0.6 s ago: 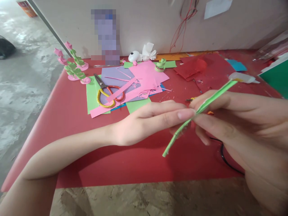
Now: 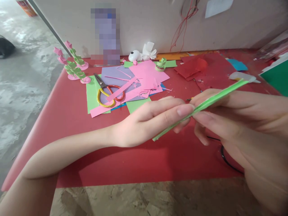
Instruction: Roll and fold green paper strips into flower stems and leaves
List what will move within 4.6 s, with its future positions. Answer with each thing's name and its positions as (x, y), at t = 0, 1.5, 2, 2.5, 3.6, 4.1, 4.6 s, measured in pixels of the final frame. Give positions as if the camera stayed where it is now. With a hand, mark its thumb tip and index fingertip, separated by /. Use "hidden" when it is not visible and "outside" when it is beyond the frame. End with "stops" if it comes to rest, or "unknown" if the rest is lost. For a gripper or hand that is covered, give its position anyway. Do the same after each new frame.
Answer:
green paper strip: (197, 110) (198, 115) (198, 114) (196, 111) (200, 118) (202, 119) (200, 115)
left hand: (209, 109)/(175, 135) (198, 122)/(170, 139) (192, 119)/(177, 132) (194, 104)/(181, 122) (208, 124)/(183, 138) unknown
right hand: (192, 113)/(179, 112) (194, 115)/(190, 127) unknown

